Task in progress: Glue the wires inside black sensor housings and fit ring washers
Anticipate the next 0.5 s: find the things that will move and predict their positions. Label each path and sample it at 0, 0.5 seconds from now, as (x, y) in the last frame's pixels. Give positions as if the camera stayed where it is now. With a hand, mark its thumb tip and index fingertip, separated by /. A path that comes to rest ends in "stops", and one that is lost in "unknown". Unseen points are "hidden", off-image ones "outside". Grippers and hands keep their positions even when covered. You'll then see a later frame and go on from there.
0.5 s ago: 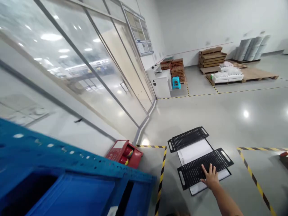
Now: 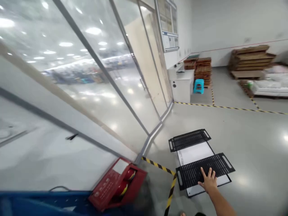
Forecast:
small green cart with black slotted panels: (198, 160) (177, 123)
right hand: (202, 181)/(204, 171) (178, 134)/(180, 129)

